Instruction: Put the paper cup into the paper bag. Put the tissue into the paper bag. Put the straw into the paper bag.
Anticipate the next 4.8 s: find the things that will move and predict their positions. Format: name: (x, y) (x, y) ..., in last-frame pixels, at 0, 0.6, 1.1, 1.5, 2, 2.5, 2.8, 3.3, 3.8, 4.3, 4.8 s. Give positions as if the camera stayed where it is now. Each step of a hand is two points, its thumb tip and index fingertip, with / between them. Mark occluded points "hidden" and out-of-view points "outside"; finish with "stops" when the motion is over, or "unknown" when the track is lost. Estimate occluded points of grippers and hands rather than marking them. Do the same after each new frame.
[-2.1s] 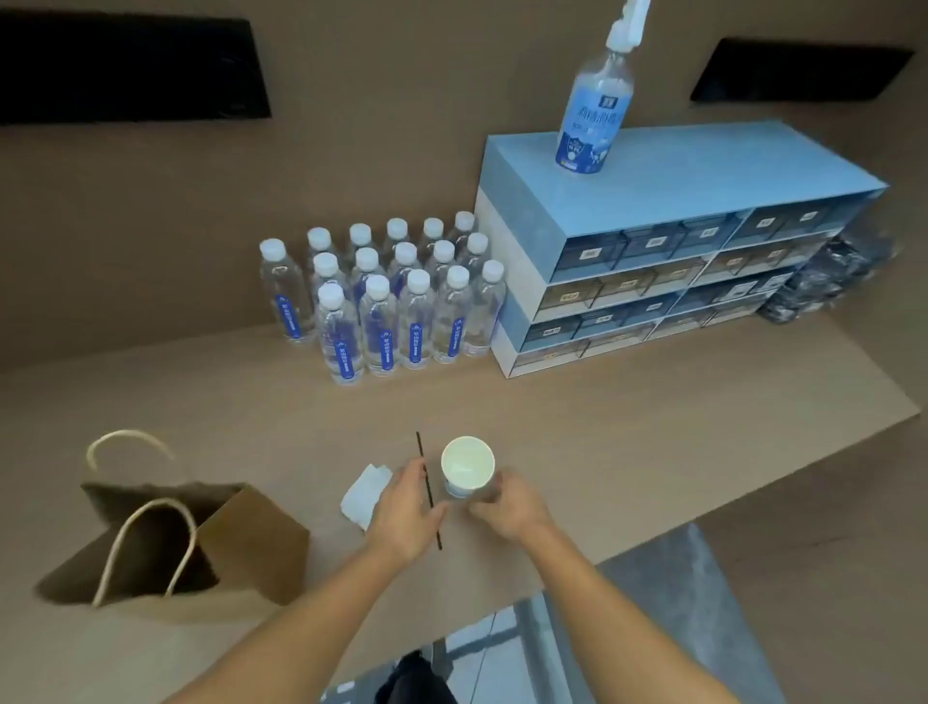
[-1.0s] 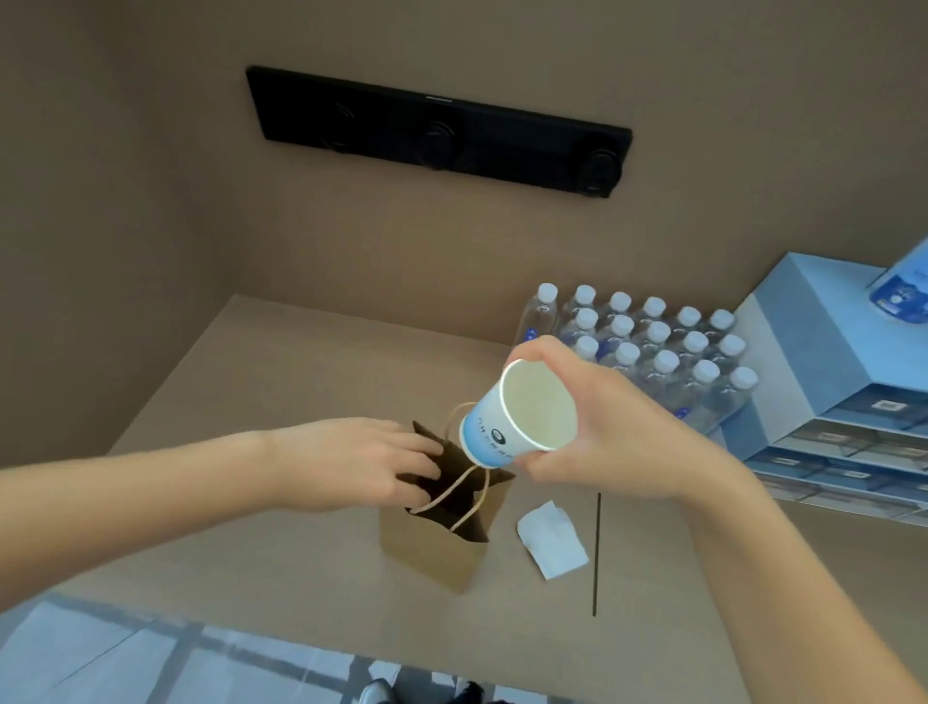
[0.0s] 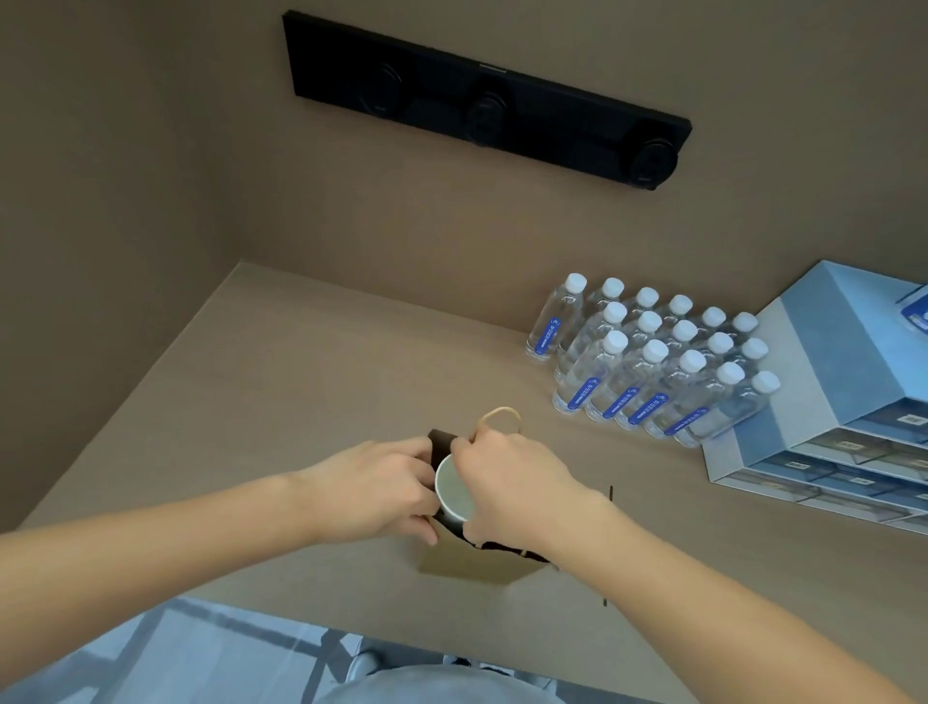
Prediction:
blue and white paper cup: (454, 489) (468, 505) (480, 519) stops
white tissue: (569, 524) (569, 524) (569, 524) (555, 532) (597, 446) (482, 489) (495, 492) stops
thin dark straw: (609, 543) (609, 543) (609, 543) (609, 543) (609, 543) (609, 543) (609, 543) (609, 543) (609, 543) (610, 542) (742, 398)
brown paper bag with handles: (478, 537) (483, 515) (482, 512) (478, 509) (493, 514) (489, 526) (479, 522) (502, 509) stops
left hand: (444, 532)/(429, 512) (454, 543)/(433, 522) (444, 551)/(413, 530) (482, 554)/(496, 480) (483, 521)/(508, 555) (488, 525)/(488, 555) (422, 510)/(469, 526) (440, 538)/(485, 542) (437, 533)/(484, 540) (475, 522)/(519, 549) (459, 525)/(528, 543)
right hand: (476, 509)/(474, 467) (436, 524)/(443, 512) (574, 508)/(566, 482) (570, 545)/(556, 527) (599, 470)/(595, 436) (497, 473)/(510, 485) (529, 474)/(534, 480) (507, 510)/(505, 511) (499, 480)/(496, 494) (603, 542)/(616, 546) (696, 416)/(698, 409)

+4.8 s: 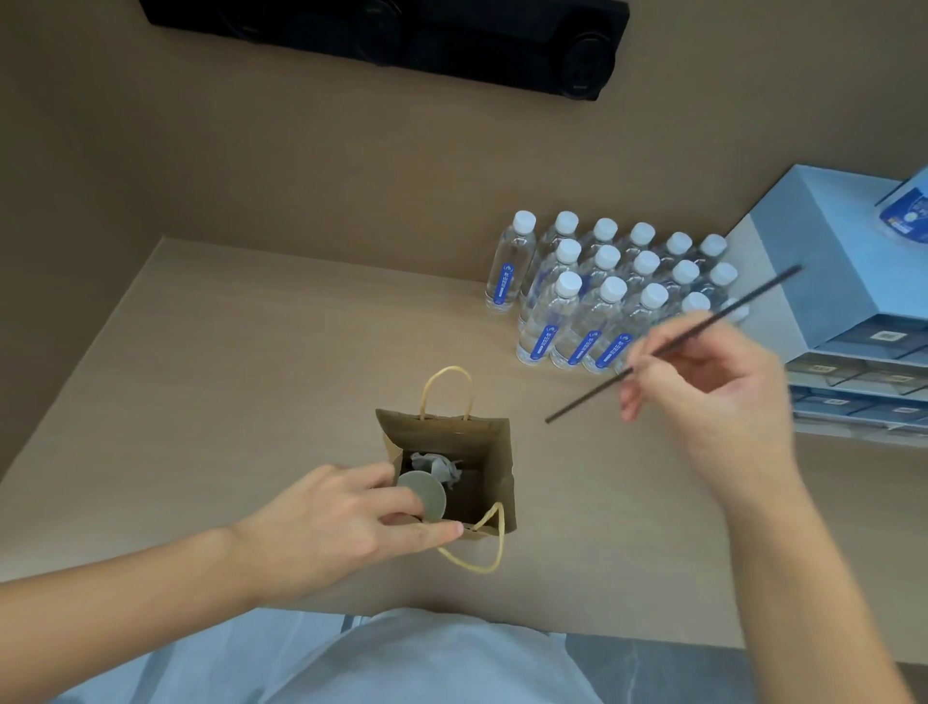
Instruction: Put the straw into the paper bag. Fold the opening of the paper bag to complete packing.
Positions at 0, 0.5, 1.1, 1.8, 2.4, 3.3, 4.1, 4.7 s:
thin dark straw: (673, 344) (483, 425) hidden hidden hidden hidden hidden hidden
brown paper bag with handles: (451, 478) (453, 481) (447, 501) (453, 507) (455, 510) (436, 473) (367, 417) (367, 427)
left hand: (382, 511)/(458, 522) (387, 510)/(454, 520) (410, 523)/(428, 485) (389, 508)/(428, 500) (430, 483)/(426, 483) (401, 446)/(403, 445) (342, 390)/(343, 367) (354, 395)/(355, 382)
right hand: (628, 367)/(629, 360) (487, 428)/(499, 427) (477, 528)/(462, 496) (519, 493)/(485, 490) (496, 483)/(504, 490) (476, 447)/(474, 448) (410, 389)/(424, 387) (390, 399)/(403, 394)

